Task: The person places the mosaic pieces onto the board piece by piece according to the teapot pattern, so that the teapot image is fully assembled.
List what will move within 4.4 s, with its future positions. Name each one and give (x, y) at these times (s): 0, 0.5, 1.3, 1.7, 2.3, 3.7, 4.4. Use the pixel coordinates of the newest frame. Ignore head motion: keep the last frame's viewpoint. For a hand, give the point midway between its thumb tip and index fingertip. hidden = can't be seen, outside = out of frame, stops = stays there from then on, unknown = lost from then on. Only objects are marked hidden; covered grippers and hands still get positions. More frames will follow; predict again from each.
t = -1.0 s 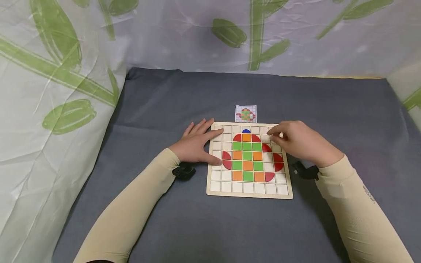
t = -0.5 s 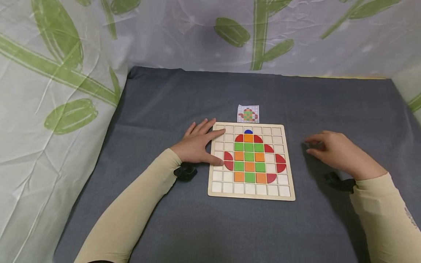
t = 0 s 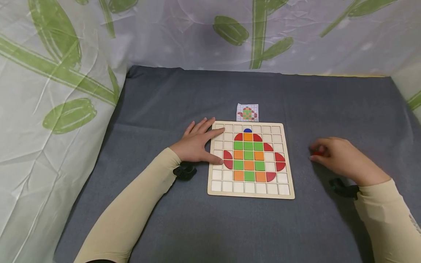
red quarter-circle mosaic piece: (317, 153) (295, 148) (257, 137) (227, 150) (220, 151) (218, 155) (218, 155)
right hand: (303, 154) (284, 151) (252, 140) (223, 149) (214, 156) stops

